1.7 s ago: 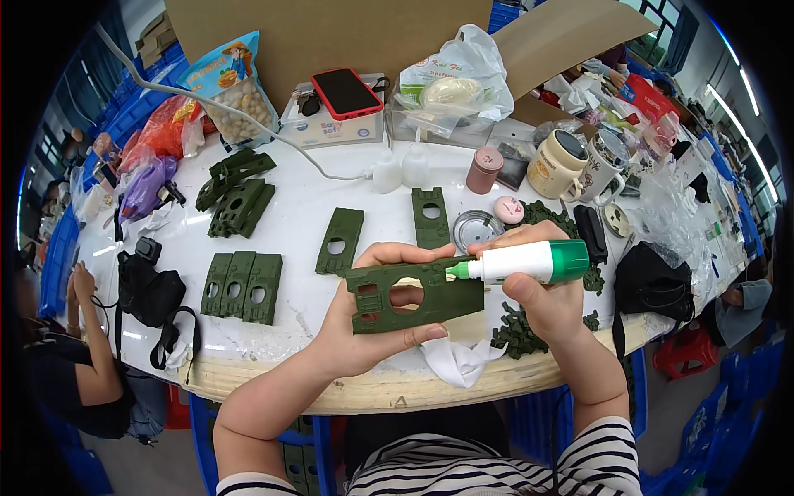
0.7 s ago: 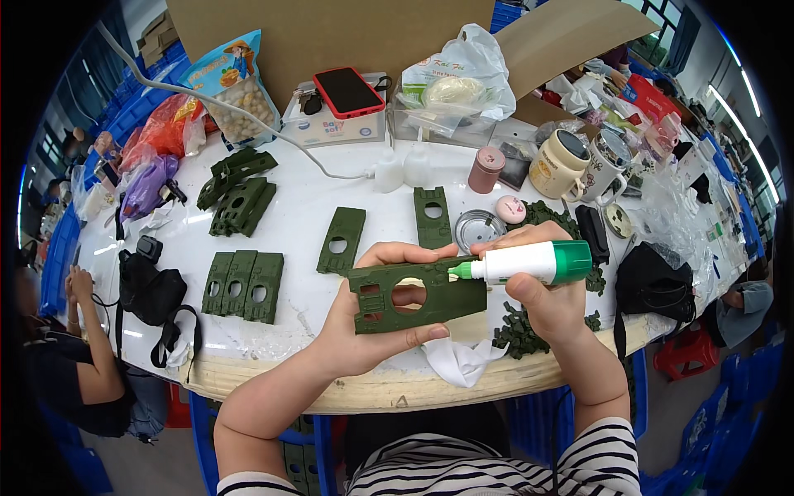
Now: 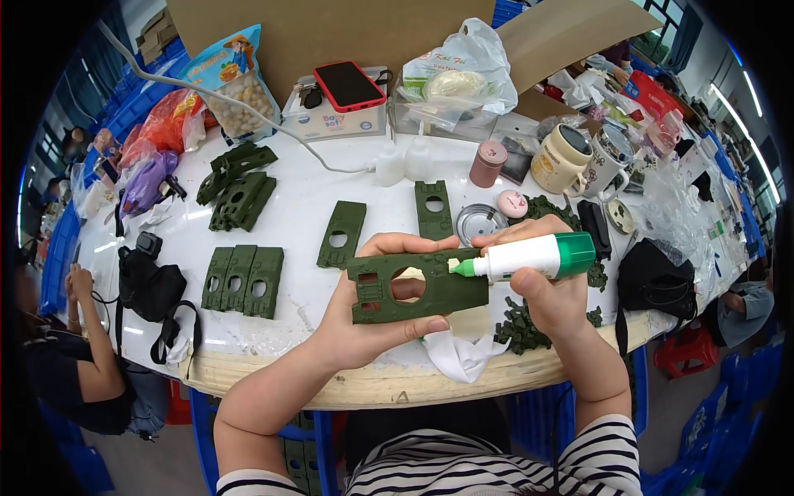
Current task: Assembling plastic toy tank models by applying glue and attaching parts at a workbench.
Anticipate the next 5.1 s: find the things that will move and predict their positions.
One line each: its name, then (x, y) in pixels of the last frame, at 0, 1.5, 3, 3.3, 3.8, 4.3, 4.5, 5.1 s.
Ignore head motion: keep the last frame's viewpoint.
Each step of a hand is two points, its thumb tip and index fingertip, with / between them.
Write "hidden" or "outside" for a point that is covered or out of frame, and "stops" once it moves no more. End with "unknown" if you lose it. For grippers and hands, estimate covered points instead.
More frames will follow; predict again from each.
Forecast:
white and green glue bottle: (527, 257) (531, 253) (523, 268) (522, 269) (523, 269) (523, 267) (523, 268) (519, 274)
green plastic tank hull: (417, 285) (417, 285) (457, 328) stops
left hand: (445, 327)/(431, 245) (444, 325)/(431, 246) (448, 344)/(470, 289) stops
right hand: (506, 282)/(502, 244) (514, 275)/(507, 239) (492, 295)/(501, 255) (494, 296)/(500, 255) (495, 296)/(499, 256) (497, 294)/(499, 253) (496, 298)/(499, 255) (492, 302)/(496, 259)

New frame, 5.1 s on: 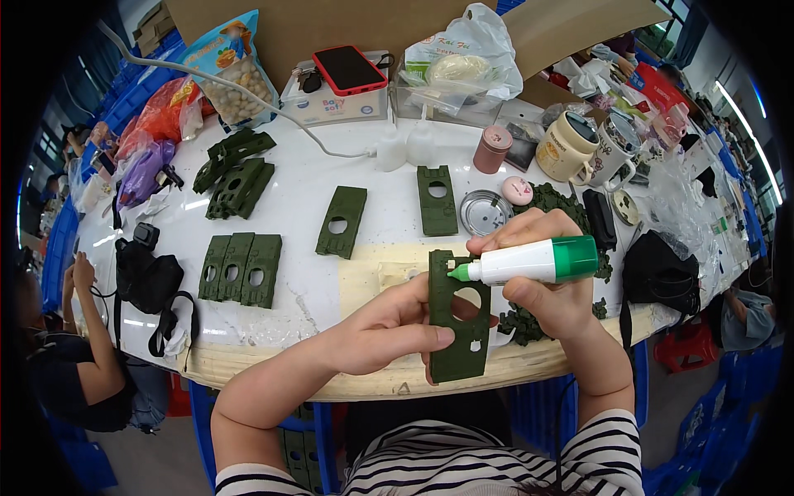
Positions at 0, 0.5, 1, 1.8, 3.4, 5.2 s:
white and green glue bottle: (527, 263) (527, 263) (527, 263) (563, 232) (551, 238) (549, 247)
green plastic tank hull: (459, 315) (459, 315) (458, 316) (450, 301) stops
left hand: (452, 331)/(478, 279) (450, 332)/(476, 278) (451, 331)/(476, 281) (446, 326)/(463, 254) stops
right hand: (499, 292)/(504, 246) (498, 294)/(502, 249) (497, 292)/(501, 249) (551, 246)/(545, 215) (526, 256)/(530, 224) (519, 270)/(504, 229)

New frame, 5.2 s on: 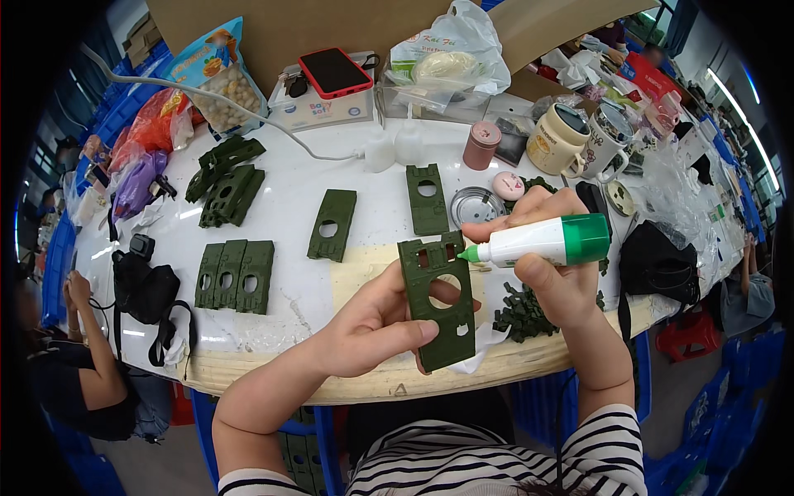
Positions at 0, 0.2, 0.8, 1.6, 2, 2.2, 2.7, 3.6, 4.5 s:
white and green glue bottle: (538, 243) (538, 243) (548, 233) (537, 243) (554, 227) (556, 220) (568, 210) (568, 213) (568, 202)
green plastic tank hull: (439, 300) (439, 300) (439, 300) (438, 300) (440, 300) (438, 298) (300, 322) (320, 309) (320, 309)
right hand: (508, 267)/(492, 226) (508, 268)/(494, 226) (540, 250)/(526, 219) (511, 266)/(499, 226) (553, 245)/(531, 214) (555, 227)/(542, 207) (572, 212)/(556, 193) (576, 215)/(555, 189) (577, 205)/(550, 176)

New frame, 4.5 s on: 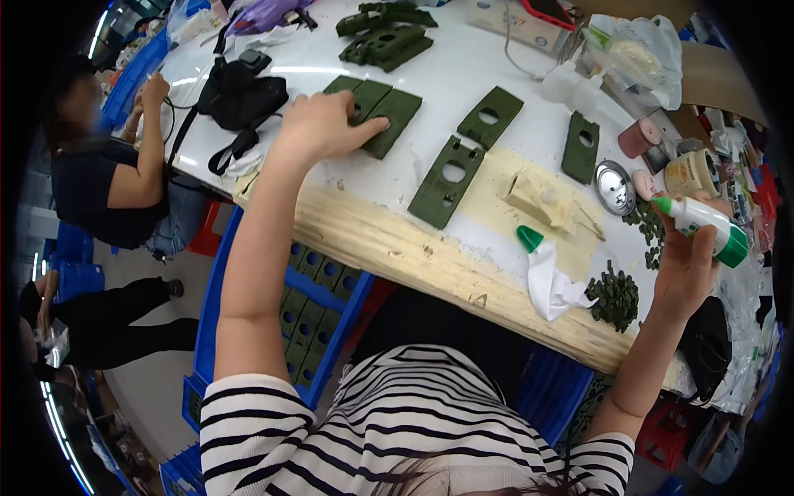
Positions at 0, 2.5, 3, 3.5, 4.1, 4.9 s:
white and green glue bottle: (702, 226) hidden hidden (664, 192) (691, 217) (682, 227)
green plastic tank hull: (447, 181) (447, 181) (447, 181) (447, 181) (447, 181) (466, 178)
set of green plastic tank hulls: (370, 114) (238, 315) (241, 317) (241, 317) hidden hidden
left hand: (383, 127)/(340, 115) (242, 329)/(235, 325) (270, 399)/(264, 394) (293, 411)/(281, 404) (395, 163)/(374, 156) (467, 192)/(442, 157)

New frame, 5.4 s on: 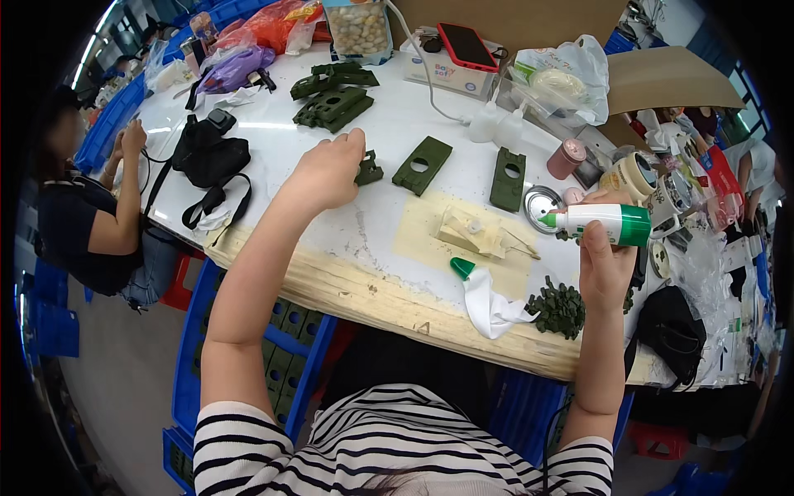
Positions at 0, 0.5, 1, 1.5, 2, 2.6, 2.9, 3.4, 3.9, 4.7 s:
white and green glue bottle: (598, 223) (598, 223) (595, 223) (607, 222) (609, 220) (607, 222) (598, 233) (604, 245) (651, 298) (555, 241)
green plastic tank hull: (360, 170) (386, 157) stops
green plastic tank hull: (422, 165) (422, 165) (427, 169) (435, 166) (452, 161) stops
green plastic tank hull: (330, 107) (330, 107) (330, 107) (330, 107) (338, 100) (336, 109) (300, 188) (479, 203) (489, 274) (478, 287)
green plastic tank hull: (350, 115) (350, 115) (350, 115) (350, 115) (347, 117) (344, 119) (312, 199) (305, 198) stops
left hand: (347, 183)/(354, 156) (367, 154)/(411, 155) (410, 200)/(429, 163) (417, 194)/(423, 170) (383, 105)/(371, 90) (345, 126)/(330, 98) (304, 208)/(291, 164) (497, 257)/(477, 178) (499, 304)/(492, 259) (494, 293)/(499, 265)
right hand: (588, 226)/(589, 208) (587, 226)/(591, 208) (584, 225)/(589, 208) (591, 224)/(599, 206) (600, 223)/(602, 206) (599, 223)/(601, 205) (581, 243)/(584, 216) (608, 264)/(591, 228) (630, 341)/(655, 271) (531, 253)/(540, 231)

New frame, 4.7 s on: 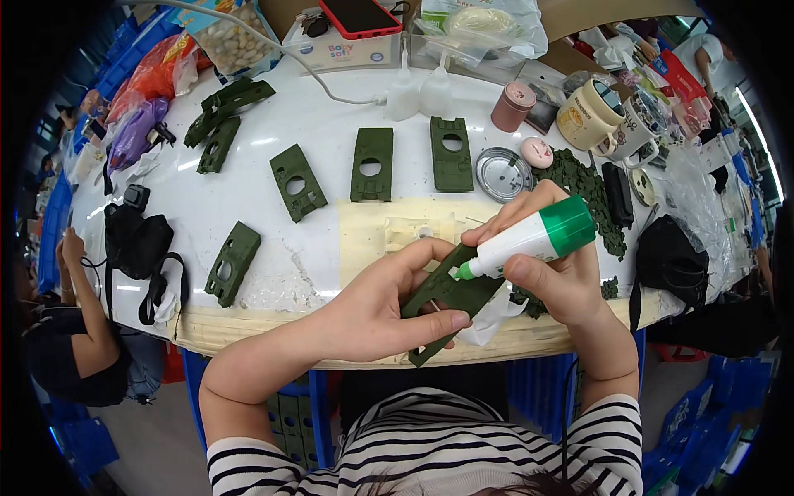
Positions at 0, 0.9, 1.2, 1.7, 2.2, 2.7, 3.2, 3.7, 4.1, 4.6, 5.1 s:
white and green glue bottle: (528, 242) (524, 244) (524, 245) (525, 243) (529, 244) (529, 246) (529, 247) (604, 189) (525, 264) (518, 265) (518, 264)
green plastic tank hull: (449, 300) (447, 300) (447, 301) (447, 301) (448, 303) (448, 303) (448, 303) (430, 234) (435, 228) hidden hidden
left hand: (467, 319)/(465, 273) (467, 322)/(468, 275) (466, 322)/(467, 274) (466, 322)/(468, 272) (468, 321)/(468, 273) (467, 322)/(468, 274) (466, 321)/(467, 274) (421, 248)/(426, 185) (425, 248)/(421, 179) unknown
right hand: (500, 269)/(505, 231) (493, 275)/(498, 235) (492, 276)/(499, 234) (499, 274)/(503, 233) (501, 275)/(500, 235) (500, 277)/(501, 237) (502, 277)/(500, 237) (622, 193)/(589, 173) (490, 309)/(507, 250) (483, 306)/(499, 253) (480, 306)/(499, 254)

